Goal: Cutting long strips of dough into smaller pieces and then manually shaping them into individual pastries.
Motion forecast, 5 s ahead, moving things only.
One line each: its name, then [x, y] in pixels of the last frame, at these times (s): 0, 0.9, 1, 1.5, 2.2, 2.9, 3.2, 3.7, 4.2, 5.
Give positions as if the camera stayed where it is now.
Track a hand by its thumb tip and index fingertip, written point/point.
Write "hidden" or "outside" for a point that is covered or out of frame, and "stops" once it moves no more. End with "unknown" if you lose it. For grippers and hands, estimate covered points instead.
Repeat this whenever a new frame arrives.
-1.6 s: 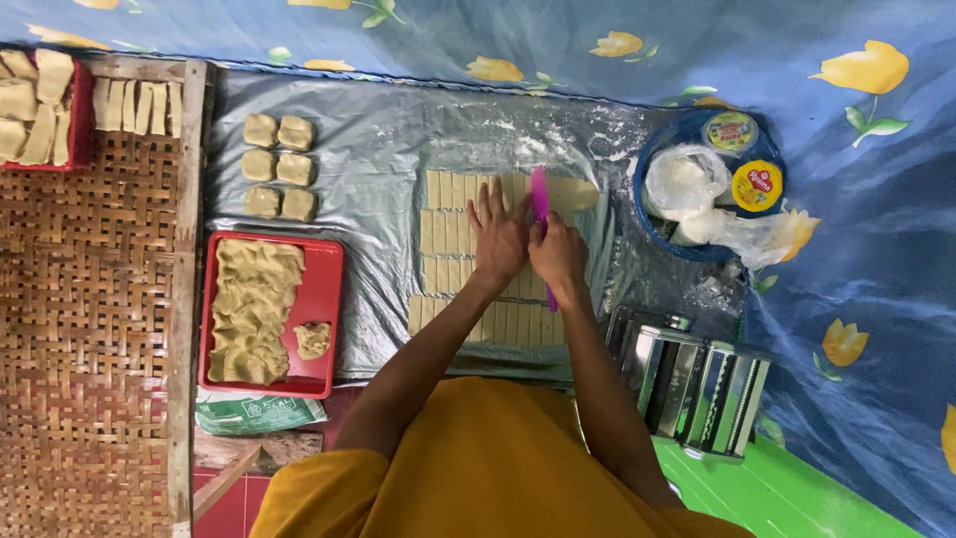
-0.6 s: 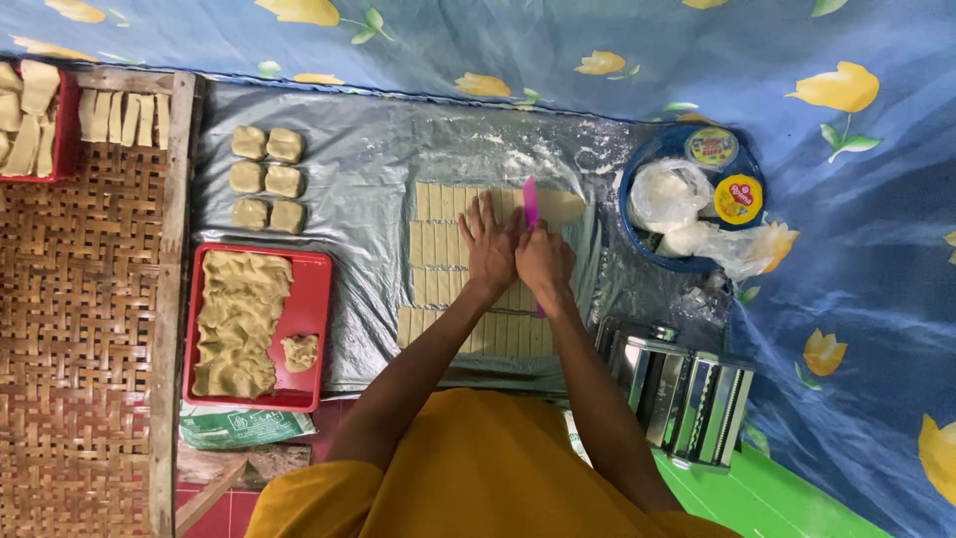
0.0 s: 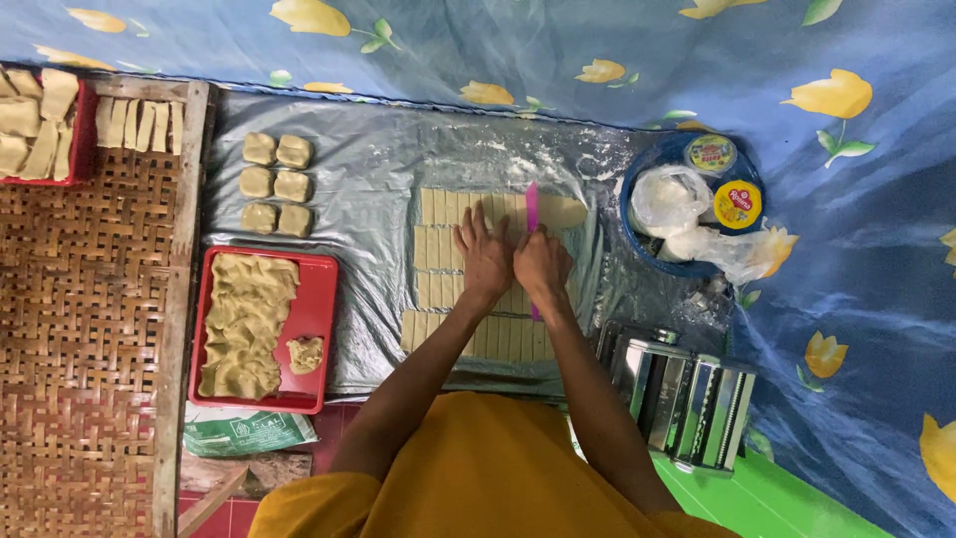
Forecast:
purple plastic spatula: [533, 248] [534, 274] [534, 275] [530, 256] [549, 258] [546, 254] [546, 255] [549, 269] [551, 274] [558, 271]
left hand: [515, 246]/[508, 218] [487, 265]/[477, 234] [486, 268]/[477, 238] [489, 273]/[480, 245] [522, 260]/[531, 230] [529, 252]/[527, 226] [519, 256]/[513, 232] [508, 263]/[502, 236] stops
right hand: [529, 235]/[534, 242] [526, 263]/[530, 274] [525, 266]/[528, 277] [522, 240]/[526, 249] [545, 248]/[548, 251] [538, 246]/[545, 247] [536, 243]/[543, 249] [536, 266]/[542, 270] [540, 269]/[543, 279] [544, 255]/[551, 269]

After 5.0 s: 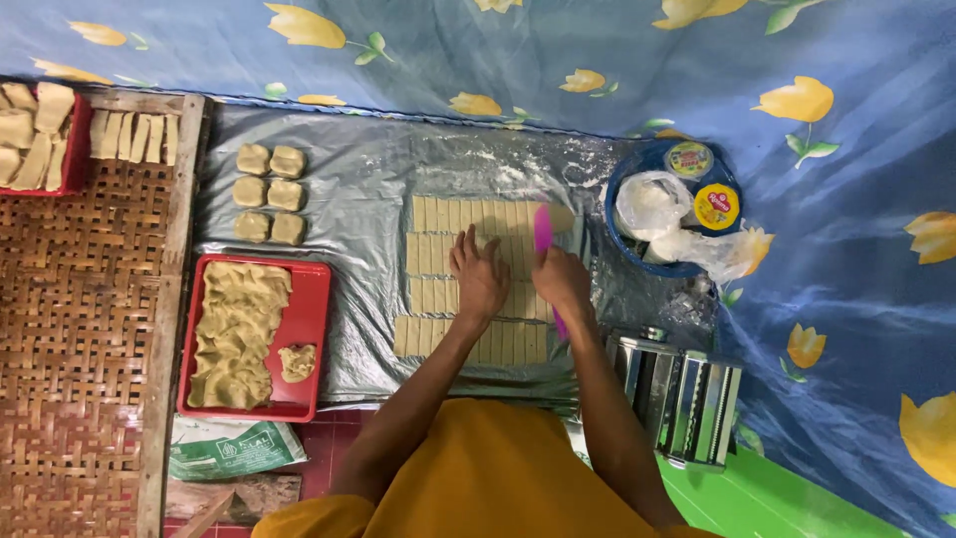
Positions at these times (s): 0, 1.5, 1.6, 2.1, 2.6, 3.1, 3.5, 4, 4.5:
purple plastic spatula: [550, 269] [540, 271] [547, 266] [551, 254] [553, 253] [557, 262] [556, 279] [552, 263] [563, 252]
left hand: [501, 265]/[498, 241] [505, 270]/[500, 246] [508, 269]/[504, 245] [526, 258]/[534, 226] [528, 260]/[530, 227] [520, 269]/[513, 245] [514, 274]/[508, 251] [514, 284]/[507, 258] [532, 284]/[530, 263]
right hand: [536, 253]/[542, 268] [524, 270]/[534, 271] [532, 256]/[538, 266] [543, 241]/[549, 250] [545, 238]/[548, 254] [543, 254]/[551, 266] [540, 270]/[549, 284] [541, 251]/[547, 265] [558, 242]/[558, 254]

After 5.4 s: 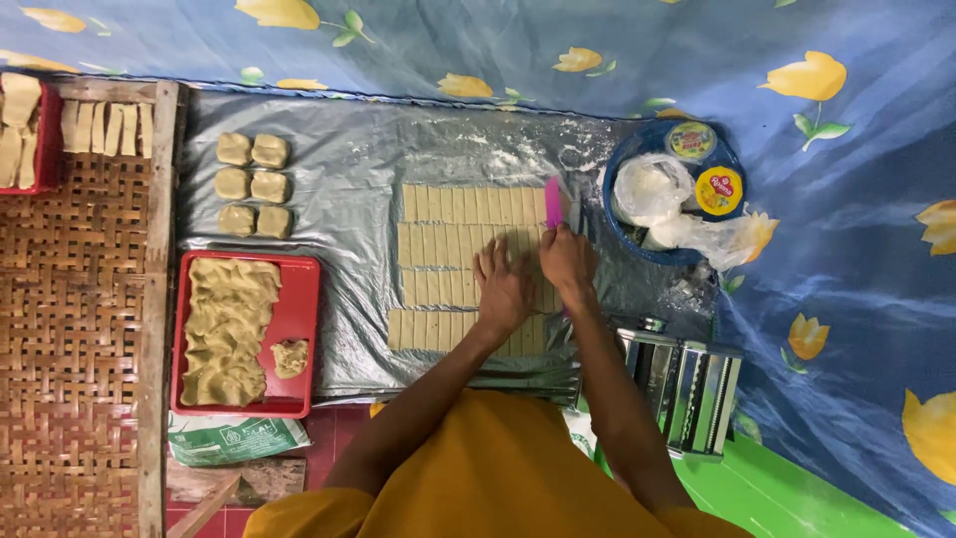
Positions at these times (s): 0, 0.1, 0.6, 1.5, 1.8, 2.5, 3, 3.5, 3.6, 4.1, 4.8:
purple plastic spatula: [557, 239] [557, 239] [561, 248] [557, 293] [524, 310] [475, 285] [438, 312] [425, 349] [413, 351] [310, 390] [258, 412]
rounded dough offcut: hidden hidden hidden [561, 203] [561, 203] [556, 202] [548, 186] hidden hidden hidden hidden
left hand: [531, 281]/[526, 258] [531, 284]/[528, 261] [532, 288]/[530, 264] [522, 296]/[526, 278] [503, 279]/[512, 288] [455, 264]/[459, 276] [424, 278]/[431, 291] [425, 312]/[429, 313] [408, 311]/[414, 313] [324, 343]/[325, 343] [272, 363]/[259, 345]
right hand: [550, 232]/[555, 243] [548, 231]/[553, 242] [550, 232]/[556, 249] [546, 287]/[552, 294] [509, 307]/[516, 319] [557, 199]/[561, 196] [561, 180]/[565, 177] [444, 283]/[442, 274] [423, 299]/[421, 295] [355, 320]/[345, 347] [283, 369]/[299, 368]

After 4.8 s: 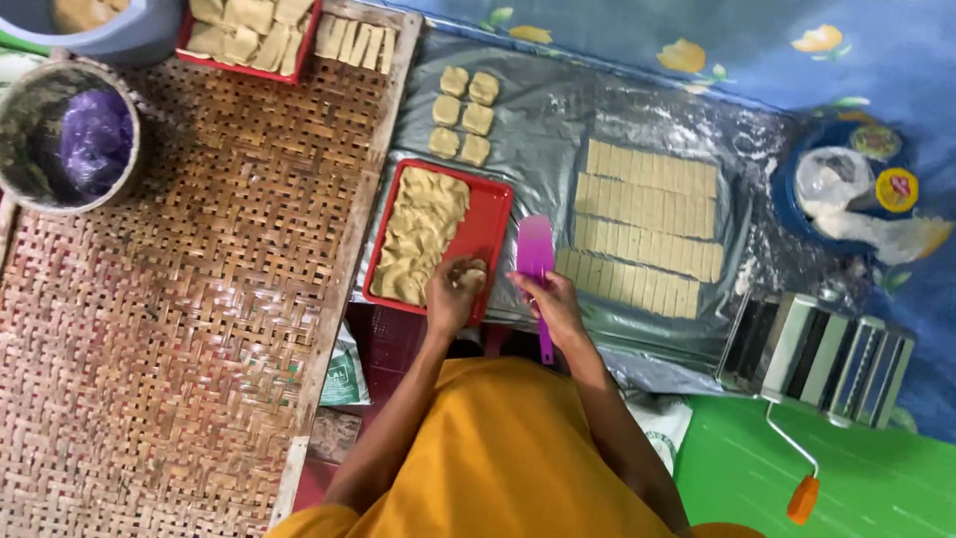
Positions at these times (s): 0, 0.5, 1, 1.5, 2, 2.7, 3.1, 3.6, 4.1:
purple plastic spatula: [539, 285] [554, 304] [539, 290] [529, 272] [521, 267] stops
small lump of dough scraps: [471, 279] [475, 267] [482, 268] [482, 263] [479, 259] [487, 260] [492, 264] [501, 263] [486, 262]
left hand: [486, 275]/[473, 258] [478, 273]/[474, 244] [487, 261]/[477, 252] [483, 271]/[480, 260] [468, 248]/[458, 240] [495, 269]/[477, 250] [492, 275]/[479, 264] [494, 294]/[494, 270] [488, 278]/[478, 253]
right hand: [511, 276]/[518, 280] [520, 306]/[521, 288] [516, 289]/[524, 281] [518, 279]/[540, 257] [515, 270]/[520, 258] [491, 279]/[488, 254] [491, 281]/[492, 278] [503, 272]/[499, 258] [493, 286]/[485, 262]

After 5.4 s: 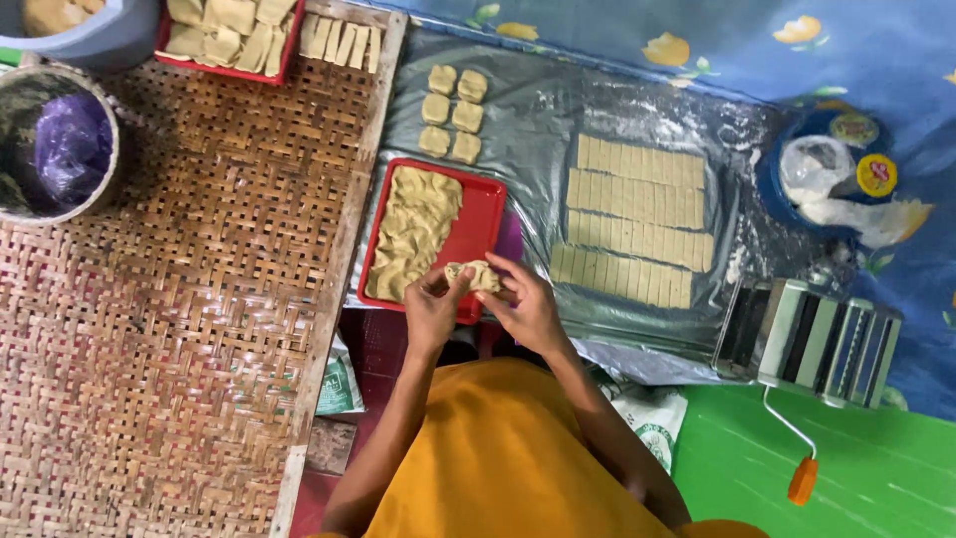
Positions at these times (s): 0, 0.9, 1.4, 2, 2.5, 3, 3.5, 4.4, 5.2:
small lump of dough scraps: [472, 276] [453, 270] [457, 271] stops
small cut dough strip: [568, 265] [568, 265] [568, 265] hidden hidden [544, 262] [491, 287] [372, 191] [382, 115]
left hand: [477, 268]/[471, 270] [460, 277]/[451, 278] [477, 263]/[468, 245] [555, 267]/[552, 251] [557, 262]/[550, 259] [543, 263]/[532, 248] [459, 257]/[494, 251] [367, 196]/[361, 191] [382, 133]/[376, 128]
right hand: [480, 297]/[487, 254] [486, 285]/[488, 253] [564, 275]/[561, 257] [560, 263]/[563, 249] [566, 264]/[570, 257] [593, 274]/[588, 270] [549, 288]/[539, 279] [386, 182]/[382, 168] [383, 102]/[375, 93]

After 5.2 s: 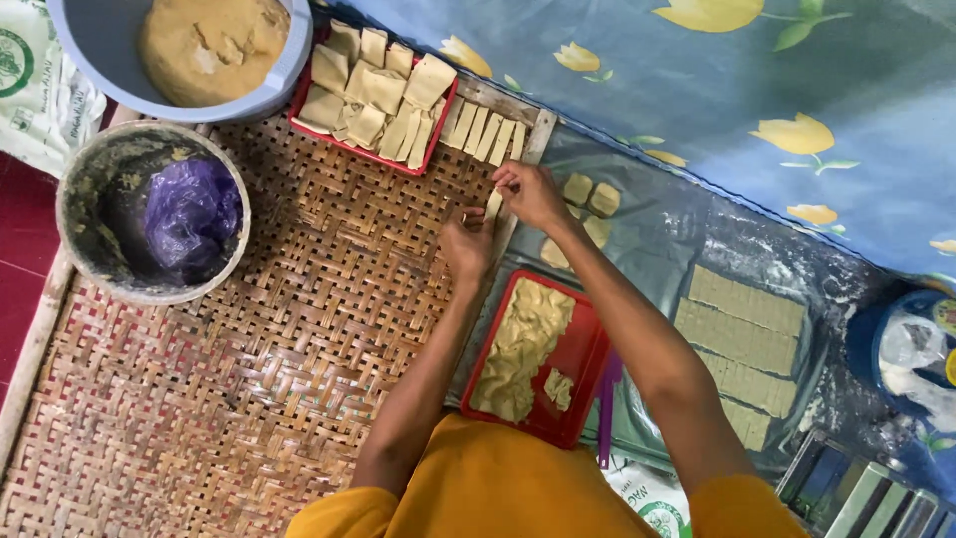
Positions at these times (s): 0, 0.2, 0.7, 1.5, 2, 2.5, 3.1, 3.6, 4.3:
small cut dough strip: hidden hidden hidden [482, 281] [478, 268] [484, 268] [479, 237] [480, 194] [482, 190]
left hand: [490, 221]/[485, 214] [492, 220]/[487, 212] [496, 220]/[483, 216] [442, 238]/[509, 249] [482, 276]/[481, 264] [474, 283]/[470, 270] [469, 252]/[464, 242] [474, 210]/[473, 207] [477, 213]/[473, 208]
right hand: [499, 190]/[492, 181] [500, 188]/[494, 181] [505, 192]/[497, 183] [483, 265]/[476, 256] [495, 263]/[491, 256] [505, 266]/[498, 255] [497, 227]/[492, 216] [488, 180]/[484, 173] [490, 174]/[486, 169]

